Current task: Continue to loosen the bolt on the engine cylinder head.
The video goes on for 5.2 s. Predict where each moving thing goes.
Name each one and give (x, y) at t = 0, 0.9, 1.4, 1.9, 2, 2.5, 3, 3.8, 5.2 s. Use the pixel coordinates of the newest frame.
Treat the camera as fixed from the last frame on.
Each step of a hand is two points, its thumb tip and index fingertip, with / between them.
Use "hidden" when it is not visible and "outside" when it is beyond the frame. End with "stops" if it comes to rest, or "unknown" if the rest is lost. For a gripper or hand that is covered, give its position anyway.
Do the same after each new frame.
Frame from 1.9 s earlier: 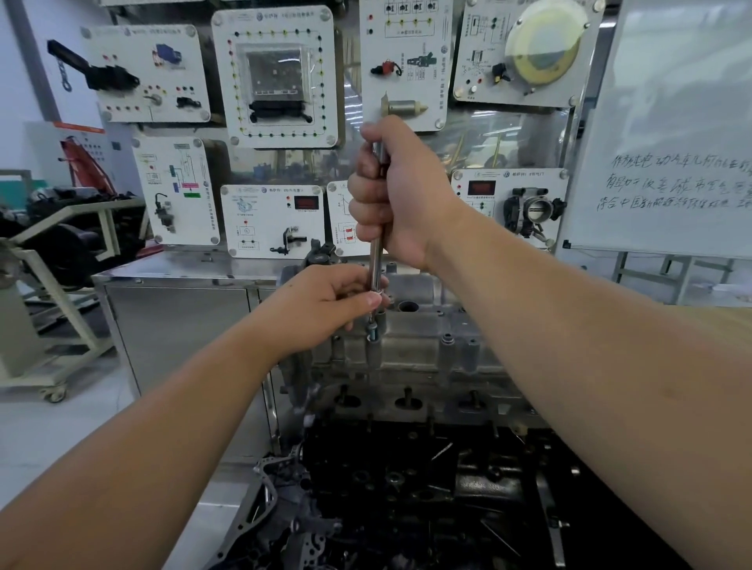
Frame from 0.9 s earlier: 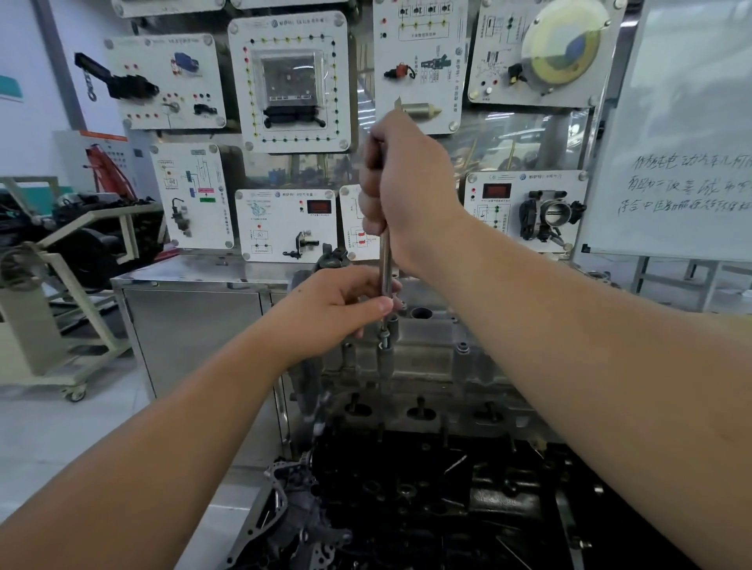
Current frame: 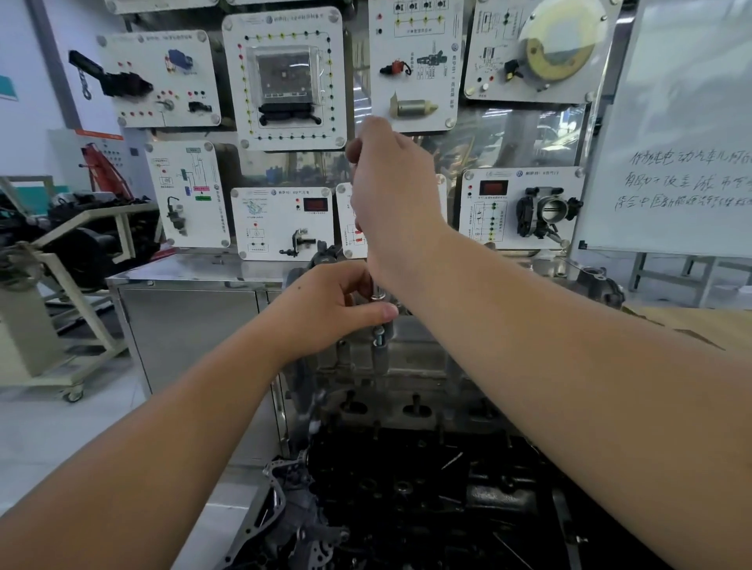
long chrome socket extension bar: (376, 235) (370, 236) (361, 235) (368, 236) (377, 236) (362, 238) (370, 238) (382, 237) (367, 238)
left hand: (392, 309)/(385, 304) (395, 301)/(382, 301) (385, 301)/(384, 297) (393, 302)/(389, 295) (390, 302)/(394, 300) (397, 302)/(395, 288) (393, 301)/(384, 291) (395, 300)/(396, 293) (394, 304)/(389, 294)
right hand: (365, 149)/(361, 167) (356, 148)/(347, 152) (331, 142)/(347, 164) (345, 129)/(360, 171) (366, 120)/(366, 165) (346, 117)/(349, 175) (357, 117)/(352, 164) (402, 123)/(366, 171) (360, 119)/(340, 159)

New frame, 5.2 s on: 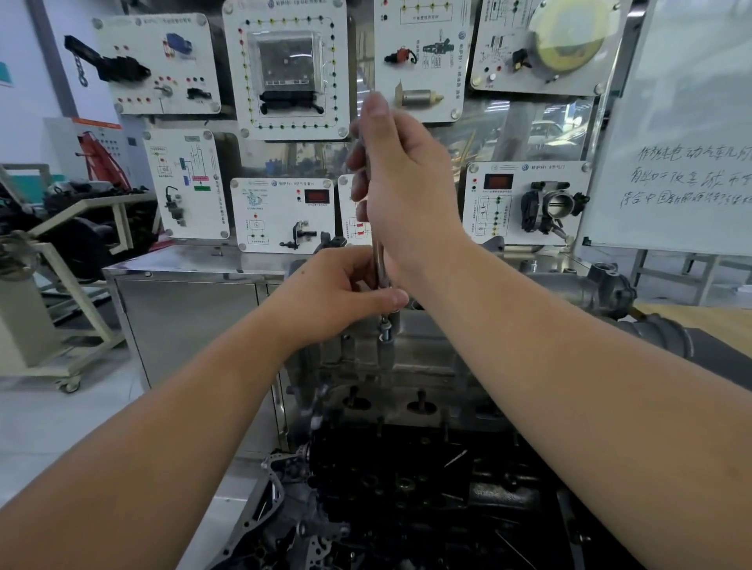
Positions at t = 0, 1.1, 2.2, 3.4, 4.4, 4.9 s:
long chrome socket extension bar: (376, 228) (376, 226) (381, 226) (373, 224) (355, 223) hidden
long steel bolt: (385, 336) (385, 336) (384, 337) (386, 336) (419, 274) hidden
left hand: (403, 297)/(396, 287) (405, 299)/(401, 286) (403, 287)/(390, 293) (394, 265)/(397, 275) (386, 264)/(375, 282) unknown
right hand: (371, 100)/(349, 143) (383, 107)/(346, 154) (389, 133)/(364, 171) (390, 235)/(389, 266) (427, 235)/(435, 236) unknown

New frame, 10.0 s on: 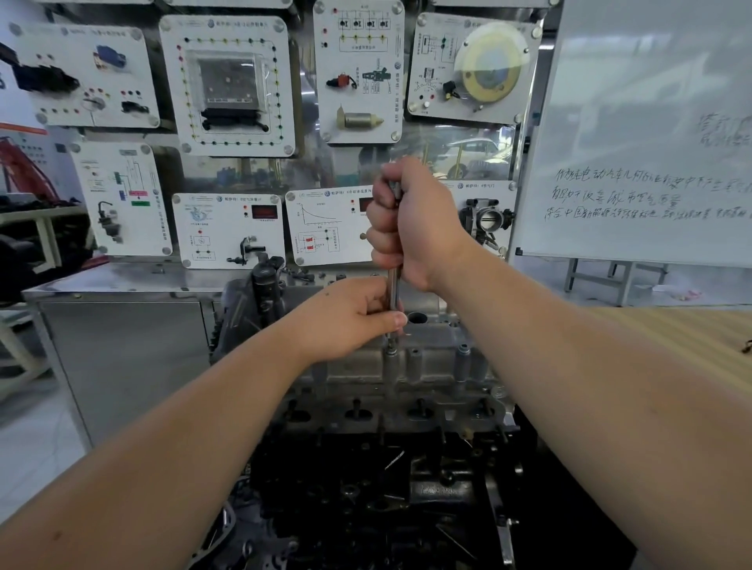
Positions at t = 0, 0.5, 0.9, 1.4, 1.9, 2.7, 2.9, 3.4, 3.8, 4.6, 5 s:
left hand: (402, 317)/(401, 316) (396, 310)/(378, 325) (407, 309)/(395, 316) (404, 311)/(404, 322) (407, 300)/(405, 319) (407, 301)/(405, 321) (403, 306)/(398, 327) (404, 295)/(407, 310) (410, 304)/(395, 312) (407, 296)/(408, 308) (413, 303)/(399, 306)
right hand: (383, 177)/(397, 201) (402, 175)/(384, 201) (390, 181)/(402, 196) (390, 180)/(405, 209) (409, 155)/(400, 200) (396, 190)/(390, 212) (397, 189)/(370, 211) (391, 206)/(375, 217) (385, 210)/(388, 211) (395, 206)/(385, 218) (388, 213)/(386, 213)

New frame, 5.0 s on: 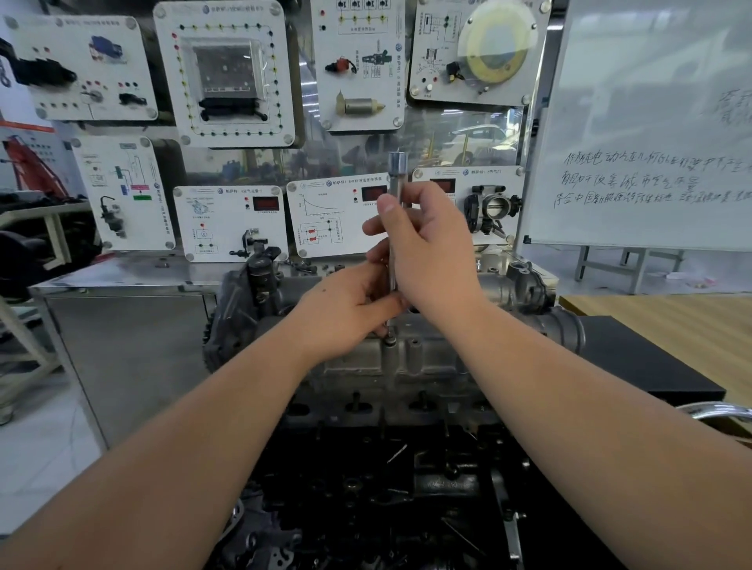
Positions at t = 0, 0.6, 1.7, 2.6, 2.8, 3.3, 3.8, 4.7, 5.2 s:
left hand: (412, 293)/(398, 296) (415, 292)/(393, 316) (398, 303)/(411, 299) (392, 296)/(401, 297) (402, 300)/(408, 295) (399, 299)/(403, 291) (397, 299)/(407, 295) (400, 302)/(406, 289) (409, 291)/(409, 305)
right hand: (383, 197)/(381, 197) (388, 207)/(380, 224) (378, 262)/(390, 278) (385, 264)/(383, 274) (381, 265)/(380, 263) (390, 261)/(378, 268) (390, 265)/(379, 269) (385, 264)/(377, 275) (397, 125)/(392, 199)

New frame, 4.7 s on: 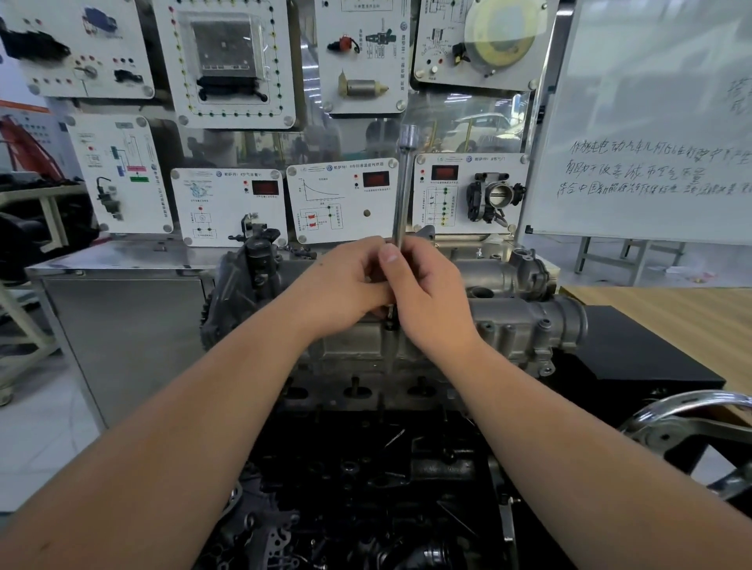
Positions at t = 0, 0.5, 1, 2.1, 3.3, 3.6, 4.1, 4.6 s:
left hand: (401, 285)/(408, 272) (411, 274)/(410, 289) (407, 272)/(406, 291) (428, 271)/(383, 292) (404, 273)/(405, 286) (408, 270)/(402, 286) (419, 278)/(400, 294) (402, 280)/(406, 274)
right hand: (387, 245)/(379, 258) (402, 100)/(396, 177) (400, 130)/(403, 155) (395, 109)/(399, 151) (403, 91)/(381, 150) (393, 109)/(369, 140) (382, 173)/(388, 194) (382, 242)/(399, 264)

